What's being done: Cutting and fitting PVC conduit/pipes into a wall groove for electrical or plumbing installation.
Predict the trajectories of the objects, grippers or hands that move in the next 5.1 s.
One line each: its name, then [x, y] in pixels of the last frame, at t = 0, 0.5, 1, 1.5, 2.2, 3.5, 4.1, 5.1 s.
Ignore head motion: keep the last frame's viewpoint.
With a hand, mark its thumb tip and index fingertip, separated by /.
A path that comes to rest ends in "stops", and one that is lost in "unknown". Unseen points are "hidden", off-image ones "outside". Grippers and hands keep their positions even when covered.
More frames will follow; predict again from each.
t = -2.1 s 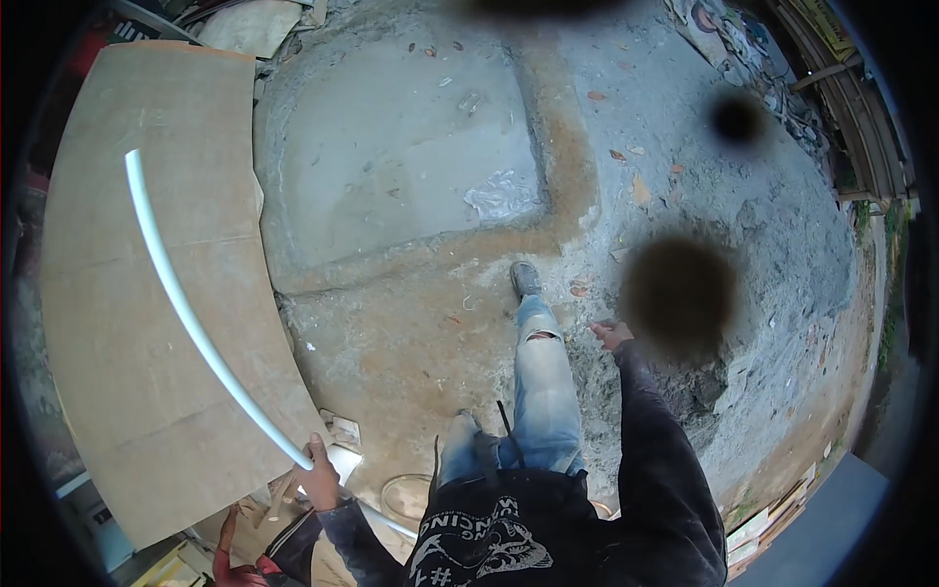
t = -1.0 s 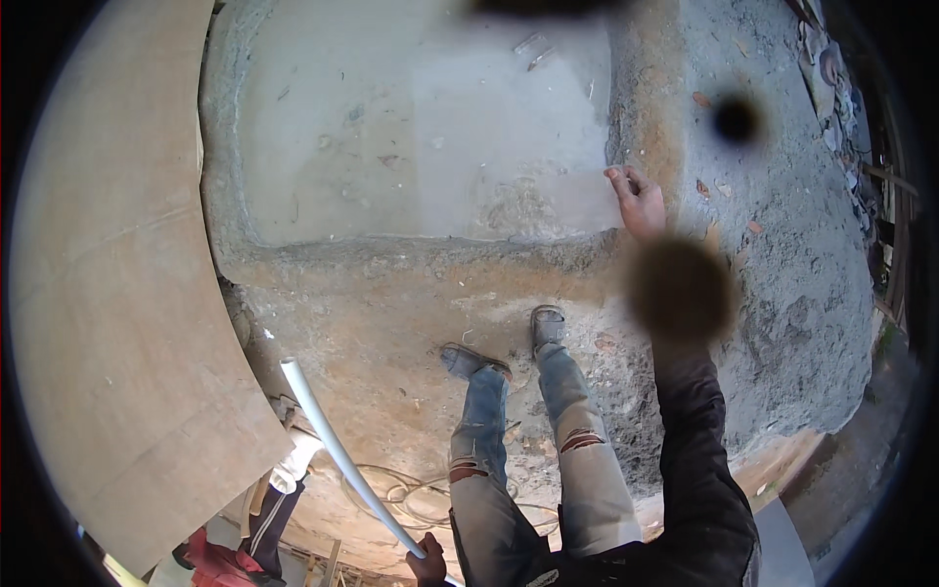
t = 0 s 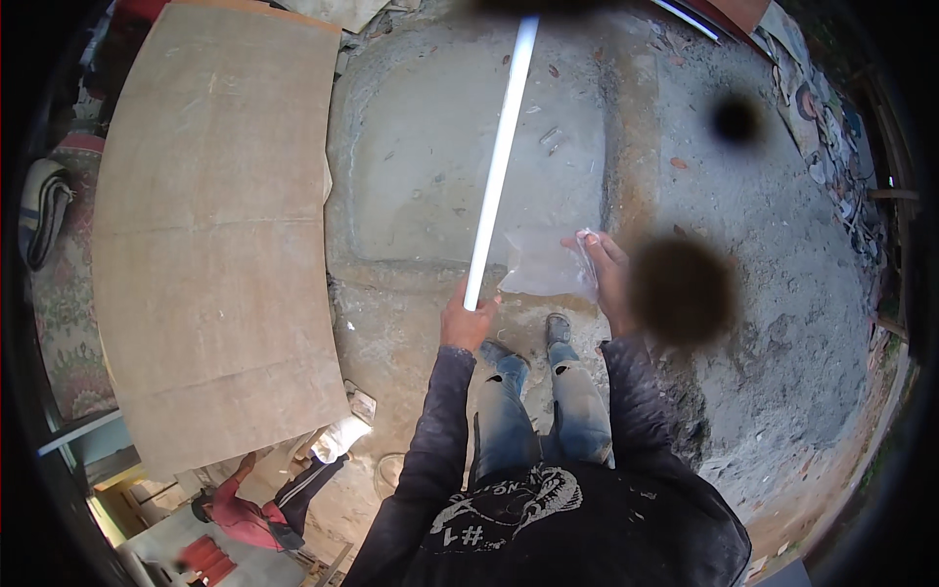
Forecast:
white PVC pipe: [491, 198] [508, 177] [433, 153] [383, 127] [451, 187] [330, 181] [263, 325] [296, 392]
clear plastic bag: [549, 264] [537, 255] [542, 251] [503, 236] [618, 230] [464, 270] [406, 299] [392, 446]
left hand: [484, 301]/[470, 284] [492, 301]/[477, 265] [478, 254]/[465, 243] [458, 220]/[447, 219] [470, 299]/[456, 281] [420, 275]/[413, 271] [346, 339]/[350, 337] [359, 431]/[375, 421]
right hand: [586, 233]/[574, 233] [539, 222]/[527, 219] [551, 212]/[536, 202] [556, 236]/[570, 223] [618, 232]/[627, 222] [513, 254]/[519, 233] [469, 256]/[464, 256] [395, 444]/[374, 435]

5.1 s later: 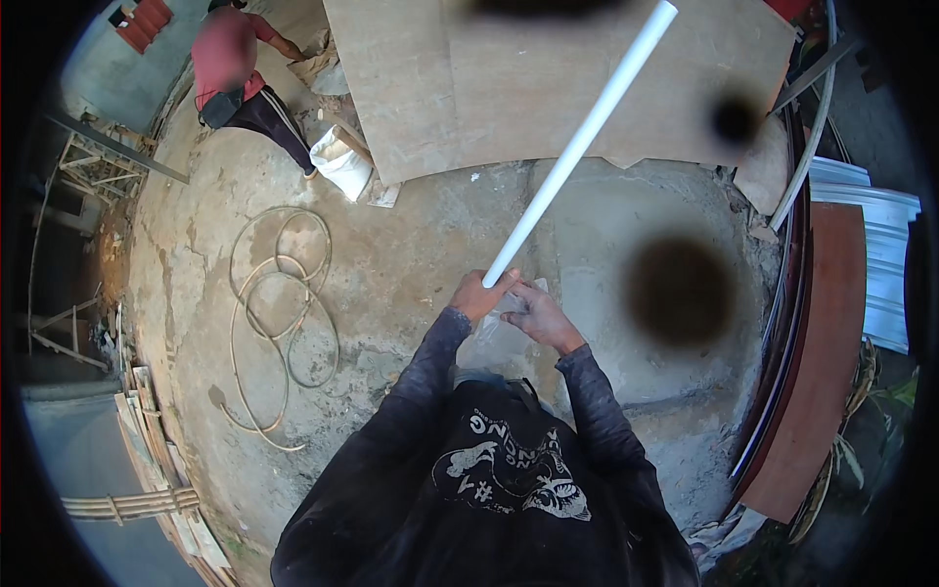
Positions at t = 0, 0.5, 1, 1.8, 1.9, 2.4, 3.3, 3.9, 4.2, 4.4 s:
white PVC pipe: [546, 194] [444, 159] [415, 232] [342, 201] [322, 201] [323, 196] [420, 239] [431, 230] [381, 196] [397, 179]
clear plastic bag: [506, 311] [454, 298] [444, 303] [428, 311] [418, 305] [418, 262] [420, 262] [444, 290] stops
left hand: [516, 272]/[509, 278] [448, 244]/[444, 257] [400, 259]/[398, 260] [363, 258]/[368, 269] [354, 253]/[362, 263] [345, 241]/[345, 242] [421, 240]/[422, 244] [407, 248]/[409, 255] [379, 240]/[381, 245] [401, 242]/[407, 239]
right hand: [505, 313]/[506, 286] [461, 291]/[476, 278] [404, 292]/[408, 281] [432, 294]/[460, 296] [430, 281]/[451, 283] [422, 221]/[430, 220] [425, 256]/[425, 248] [451, 260]/[463, 283] [464, 246]/[470, 269] [449, 248]/[457, 264]

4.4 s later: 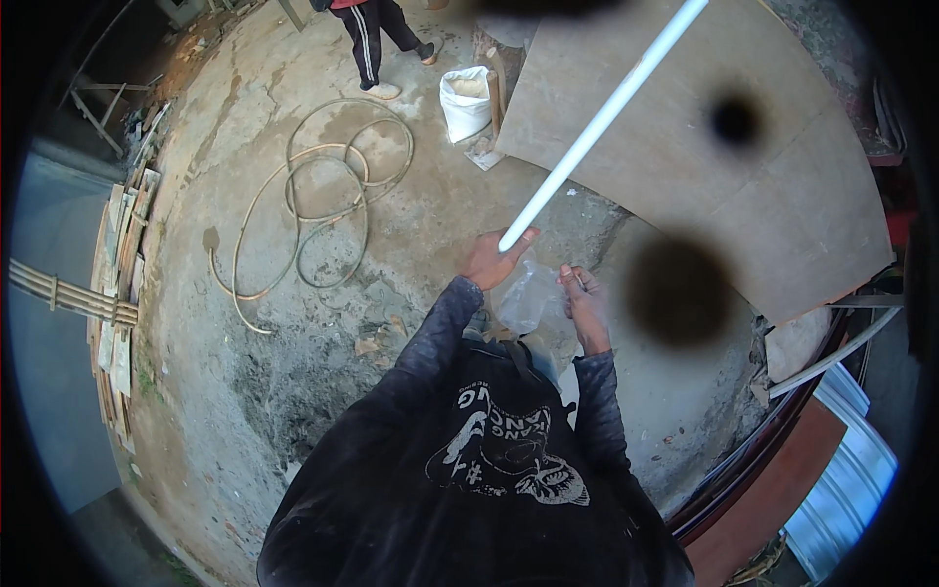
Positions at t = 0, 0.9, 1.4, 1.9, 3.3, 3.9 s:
white PVC pipe: [560, 173] [566, 208] [523, 231] [456, 213] [515, 217] [581, 197]
clear plastic bag: [530, 296] [518, 300] [494, 309] [496, 302] [620, 182] [662, 197]
left hand: [530, 231]/[530, 229] [529, 248]/[518, 253] [498, 263]/[489, 264] [431, 256]/[424, 261] [450, 290]/[445, 285] [637, 225]/[627, 151]
right hand: [566, 264]/[561, 281] [537, 250]/[535, 261] [500, 269]/[503, 283] [671, 315]/[651, 350] [611, 171]/[603, 152] [669, 178]/[663, 143]

